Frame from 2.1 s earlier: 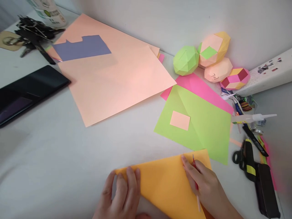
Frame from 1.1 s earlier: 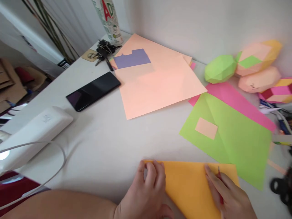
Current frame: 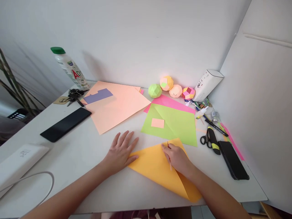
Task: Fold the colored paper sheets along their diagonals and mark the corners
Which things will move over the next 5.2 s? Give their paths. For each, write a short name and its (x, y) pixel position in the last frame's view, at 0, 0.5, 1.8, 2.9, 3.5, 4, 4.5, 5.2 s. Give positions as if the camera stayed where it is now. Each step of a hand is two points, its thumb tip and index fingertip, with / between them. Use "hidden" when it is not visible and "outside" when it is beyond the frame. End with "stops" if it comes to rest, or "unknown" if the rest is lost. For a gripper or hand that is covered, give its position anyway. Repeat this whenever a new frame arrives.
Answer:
thin red pen: (169, 156) hidden (168, 155) (167, 155) (168, 155) (168, 153) (168, 155) (172, 148)
left hand: (138, 154)/(138, 140) (126, 153)/(127, 140) (157, 161)/(160, 147) outside (133, 175)/(124, 157) (150, 174)/(147, 156) (180, 195)/(176, 172) (183, 199)/(168, 157)

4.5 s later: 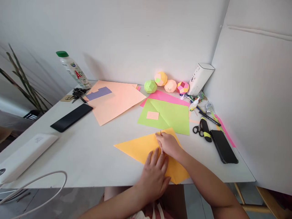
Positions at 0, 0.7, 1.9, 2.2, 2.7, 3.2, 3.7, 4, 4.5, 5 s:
orange-yellow paper sheet: (155, 153) (159, 155) (149, 150) (148, 146) (143, 146) (143, 149) (145, 150) (145, 150) (149, 148) (150, 151)
thin red pen: (162, 142) (165, 136) (162, 123) (160, 127) (150, 143) (148, 144) (138, 151) (146, 158) (158, 171) (158, 125)
left hand: (170, 175)/(168, 157) (173, 178)/(162, 145) (156, 156)/(153, 139) (155, 152)/(153, 137) (137, 143)/(139, 134) (128, 148)/(122, 136) (128, 151)/(123, 137) (132, 148)/(130, 136) (153, 163)/(151, 138) (154, 168)/(151, 138)
right hand: (160, 140)/(156, 138) (162, 135)/(157, 134) (157, 118)/(151, 121) (153, 123)/(150, 125) (148, 141)/(143, 134) (144, 140)/(140, 136) (134, 154)/(134, 141) (142, 162)/(142, 148) (153, 167)/(153, 163) (153, 121)/(151, 127)

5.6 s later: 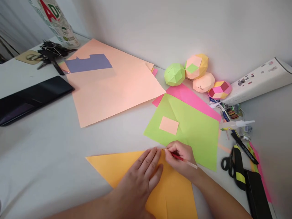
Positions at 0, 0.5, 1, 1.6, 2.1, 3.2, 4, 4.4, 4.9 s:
thin red pen: (180, 158) (180, 159) (180, 158) (180, 159) (184, 152) outside outside stops
left hand: outside/(162, 165) outside/(162, 164) outside/(162, 165) outside/(162, 165) outside/(161, 168) outside/(161, 175) outside/(160, 174) stops
right hand: (166, 151)/(171, 157) (166, 150)/(170, 157) (166, 150)/(170, 157) (165, 151)/(170, 157) (168, 146)/(174, 150) outside outside stops

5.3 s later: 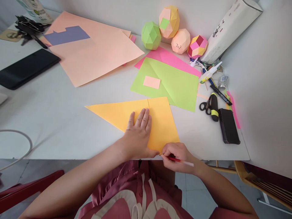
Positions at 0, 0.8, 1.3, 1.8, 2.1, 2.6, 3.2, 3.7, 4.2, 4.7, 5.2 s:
orange-yellow paper sheet: (144, 122) (146, 122) (147, 123) (144, 122) (144, 122) (124, 129) (124, 122) (130, 123) (128, 125) (119, 133) (124, 127)
thin red pen: (177, 160) hidden hidden (166, 122) (160, 114) (159, 119) (142, 122) (160, 79) (160, 83) (160, 87) (171, 112)
small peach paper rectangle: (151, 82) (151, 82) (151, 82) (151, 82) (151, 82) (151, 82) (151, 82) (153, 82) (153, 82) (153, 82) (157, 104)
left hand: (159, 152)/(150, 117) (160, 140)/(152, 117) (146, 117)/(144, 108) (144, 112)/(139, 99) (141, 108)/(140, 101) (79, 143)/(90, 152) (126, 117)/(123, 102) (126, 118)/(122, 99) (130, 115)/(124, 104) (146, 120)/(146, 114) (154, 123)/(149, 104)

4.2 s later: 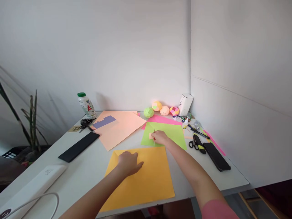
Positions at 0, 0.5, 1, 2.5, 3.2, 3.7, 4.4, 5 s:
orange-yellow paper sheet: (139, 175) (134, 183) (137, 177) (134, 171) (133, 167) stops
thin red pen: (156, 135) (157, 138) (168, 153) (167, 160) (167, 159) (167, 160) (169, 157) (170, 154)
small peach paper rectangle: (152, 136) (152, 136) (157, 149) (158, 153) stops
left hand: (141, 164)/(135, 157) (152, 166)/(151, 160) (159, 166)/(152, 152) (156, 169)/(160, 156) (160, 167)/(160, 156) (161, 168)/(160, 156) (157, 169)/(160, 156) (159, 169)/(160, 155)

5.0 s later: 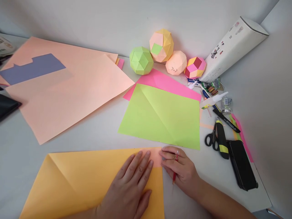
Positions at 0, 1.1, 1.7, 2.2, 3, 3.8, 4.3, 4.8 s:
orange-yellow paper sheet: (96, 189) (95, 189) (96, 190) (95, 194) (96, 194) (95, 194) stops
thin red pen: (175, 170) (175, 170) (175, 169) (175, 170) (157, 153) stops
left hand: (151, 188)/(156, 163) (148, 186)/(155, 163) (152, 189)/(154, 164) (152, 190)/(152, 168) (154, 190)/(151, 163) stops
right hand: (168, 161)/(161, 166) (168, 161)/(160, 164) (168, 161)/(160, 165) (167, 161)/(160, 164) (140, 148)/(144, 151) (139, 148)/(145, 155) stops

